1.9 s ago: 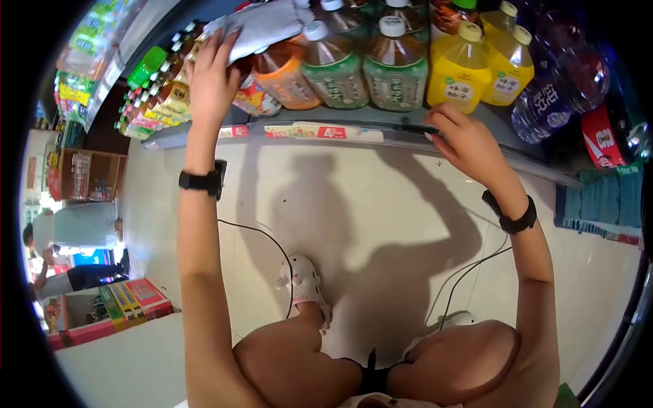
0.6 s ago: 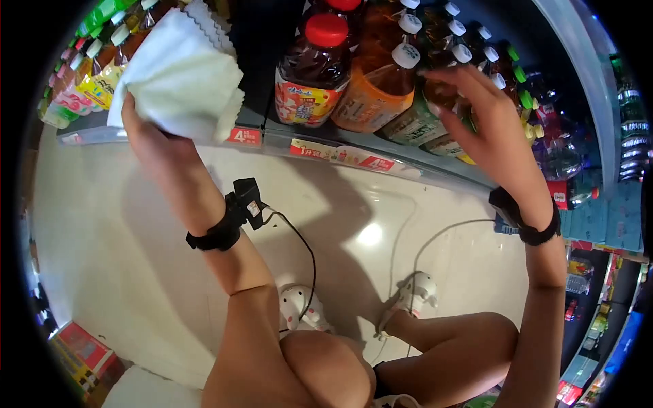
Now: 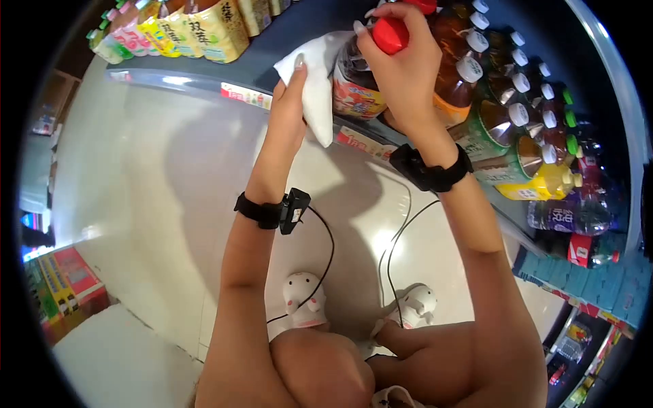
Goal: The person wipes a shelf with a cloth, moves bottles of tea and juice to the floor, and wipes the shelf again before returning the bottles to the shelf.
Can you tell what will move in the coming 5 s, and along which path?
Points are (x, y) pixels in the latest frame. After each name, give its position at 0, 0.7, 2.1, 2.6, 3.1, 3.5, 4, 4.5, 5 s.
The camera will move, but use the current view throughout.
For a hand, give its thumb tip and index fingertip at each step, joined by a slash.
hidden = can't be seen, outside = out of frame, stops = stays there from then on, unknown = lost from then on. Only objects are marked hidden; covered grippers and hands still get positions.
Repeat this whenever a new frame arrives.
white cloth: (318, 76) (148, 133) (429, 76) (546, 93) stops
red-capped dark tea bottle: (364, 73) (260, 129) (241, 190) stops
red-capped dark tea bottle: (420, 6) (420, 6) (420, 6) (420, 6) (428, 32) (382, 48) (135, 159) (179, 237) (216, 233)
orange-label drink bottle: (454, 97) (454, 97) (454, 97) (454, 97) (433, 105) (424, 99) (427, 99) (342, 160) (275, 225)
left hand: (300, 62)/(309, 58) (102, 139)/(121, 126) (280, 50)/(304, 34) (373, 28)/(338, 9) (433, 16)/(407, 4) (365, 5)/(340, 3) (85, 143)/(83, 148) (148, 232)/(145, 236) (203, 228)/(194, 226)
right hand: (366, 31)/(383, 12) (238, 119)/(241, 94) (519, 50)/(507, 4) (563, 105)/(584, 97) (458, 76)/(461, 48) (438, 61)/(449, 41) (468, 55)/(475, 38) (353, 109)/(357, 71) (246, 256)/(233, 255)

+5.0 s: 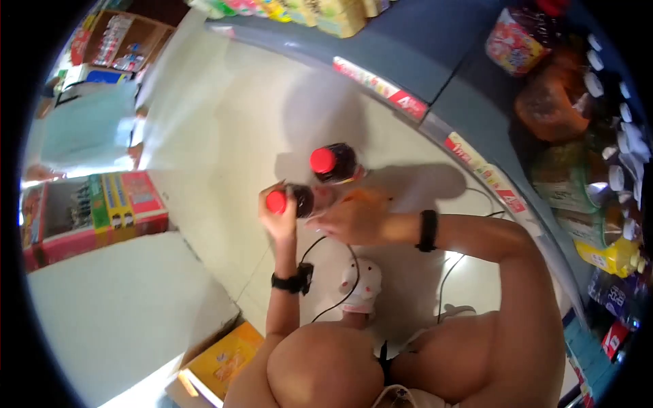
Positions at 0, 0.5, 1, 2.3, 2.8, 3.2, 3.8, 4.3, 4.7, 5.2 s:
red-capped dark tea bottle: (299, 200) (292, 216) stops
red-capped dark tea bottle: (522, 38) (522, 38) (522, 38) (506, 62) (379, 45) (212, 268) (178, 234) (259, 172) (271, 170) (265, 171)
orange-label drink bottle: (360, 209) (349, 195) (349, 207) stops
orange-label drink bottle: (554, 102) (554, 102) (554, 102) (560, 123) (543, 119) (544, 119) (474, 123) (391, 176) (372, 176) (360, 169)
left hand: (288, 192)/(279, 187) (264, 203)/(264, 192) (533, 187)/(575, 141) (519, 6)/outside unknown

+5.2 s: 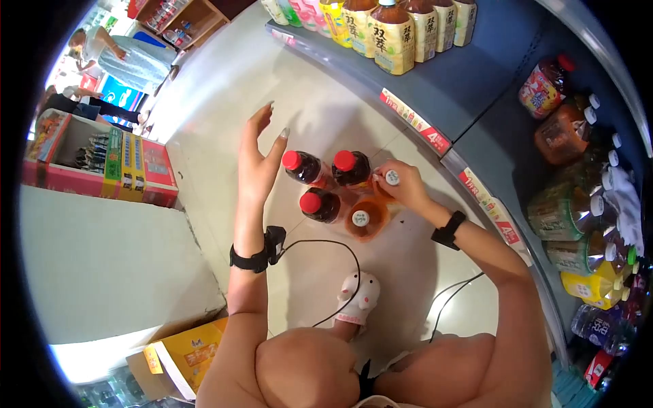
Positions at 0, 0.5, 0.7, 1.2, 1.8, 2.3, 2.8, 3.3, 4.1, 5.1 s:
red-capped dark tea bottle: (545, 88) (545, 88) (545, 88) (544, 88) (543, 89) (540, 89) (503, 124) (287, 124) (257, 254) (279, 233)
orange-label drink bottle: (386, 186) (376, 177) (382, 181) stops
orange-label drink bottle: (563, 134) (563, 134) (563, 134) (551, 138) (553, 124) (553, 120) (545, 136) (540, 125) (408, 208) (323, 242)
left hand: (285, 135)/(270, 106) (375, 186)/(368, 144) (467, 274)/(492, 228) (568, 82)/(554, 70) (565, 87)/(560, 62) (556, 68)/(539, 52) (508, 1)/outside (110, 113)/(126, 90) (237, 252)/(230, 245) (275, 236)/(259, 220)
right hand: (378, 177)/(382, 171) (378, 183)/(376, 165) (435, 150)/(438, 127) (591, 97)/(590, 102) (566, 99)/(582, 111) (563, 110)/(579, 117) (568, 115)/(582, 117) (557, 105)/(569, 102) (397, 216)/(397, 179) (312, 261)/(302, 250)

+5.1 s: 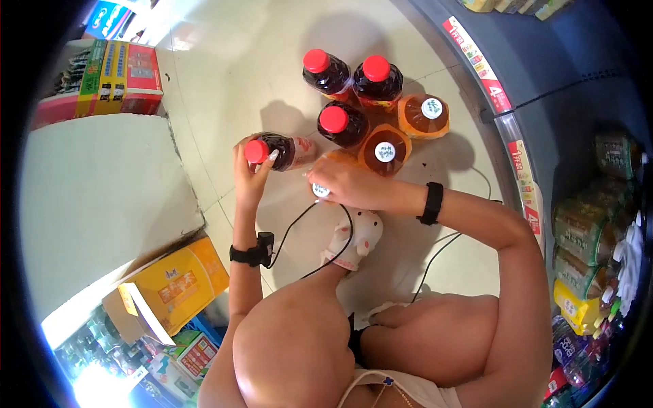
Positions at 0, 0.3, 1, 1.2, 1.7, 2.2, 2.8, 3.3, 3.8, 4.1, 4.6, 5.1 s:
white cloth: (630, 263) (630, 263) (630, 263) (630, 263) (630, 263) (630, 263) (630, 263) (630, 263) (630, 263) (632, 255) (634, 259) (624, 293)
green-label tea bottle: (616, 155) (616, 155) (616, 155) (616, 152) (610, 147) (584, 125) (415, 216) (399, 202) (391, 202) stops
left hand: (275, 155)/(257, 133) (275, 163)/(234, 130) (355, 397)/(393, 364) (363, 405)/(403, 366) (348, 407)/(400, 368) (333, 361)/(348, 336) (308, 338)/(311, 307) (371, 267)/(384, 254) (427, 327)/(430, 308) (524, 343)/(537, 344) (597, 276)/(588, 268) (590, 272)/(606, 247)
right hand: (322, 196)/(313, 181) (319, 193)/(312, 183) (634, 134)/(634, 125) (636, 150)/(640, 149) (627, 132)/(629, 135) (635, 131)/(638, 136) (445, 241)/(447, 224) (392, 235)/(393, 227) (559, 231)/(569, 209) (615, 277)/(631, 264) (621, 290)/(635, 271) unknown

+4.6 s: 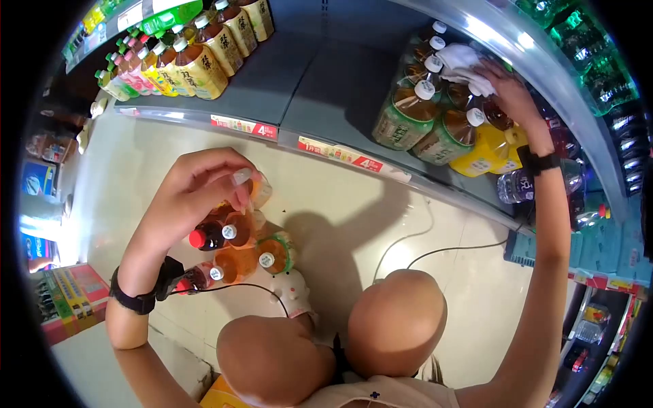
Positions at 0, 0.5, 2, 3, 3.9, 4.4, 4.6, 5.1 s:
white cloth: (464, 65) (445, 96) (295, 96) (282, 47) (293, 67) stops
left hand: (241, 181)/(252, 180) (275, 172)/(284, 143) (248, 88)/(246, 54) (268, 88)/(268, 65) (119, 286)/(108, 260) (98, 224)/(112, 188) (144, 173)/(169, 146) (215, 239)/(218, 231)
right hand: (494, 93)/(480, 67) (492, 98)/(480, 80) (311, 125)/(306, 102) (273, 47)/(268, 45) (201, 320)/(188, 315) (250, 267)/(257, 270) (272, 227)/(272, 232) (292, 253)/(268, 235)

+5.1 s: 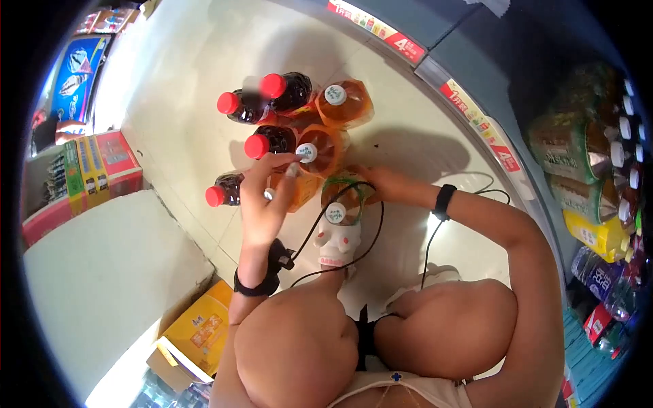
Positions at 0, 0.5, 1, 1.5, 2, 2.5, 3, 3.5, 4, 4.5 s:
white cloth: (494, 5) (494, 5) (494, 5) (494, 5) (494, 5) (494, 5) outside outside outside outside
red-capped dark tea bottle: (290, 92) (290, 92) (290, 92) (290, 92) (267, 81) (249, 70) stops
red-capped dark tea bottle: (272, 143) (272, 143) (272, 143) (272, 143) (237, 135) (220, 136) stops
orange-label drink bottle: (320, 150) (320, 150) (320, 150) (320, 150) (277, 150) (269, 156) stops
orange-label drink bottle: (344, 103) (344, 103) (344, 103) (348, 99) (303, 108) (268, 104) stops
orange-label drink bottle: (292, 191) (292, 191) (242, 183) (235, 180) stops
green-label tea bottle: (343, 199) (296, 191) (270, 192) (269, 196) (269, 196) (269, 196) (269, 196) (269, 196) (269, 196) hidden
left hand: (287, 169)/(296, 158) (231, 126)/(244, 119) (216, 160)/(228, 149) (104, 255)/(97, 220) unknown
right hand: (368, 205)/(348, 170) (324, 190)/(312, 163) (309, 196)/(293, 168) (366, 121)/(362, 81) (309, 129)/(315, 87) (374, 167)/(369, 141) (471, 53)/(475, 38) outside (422, 6)/outside outside

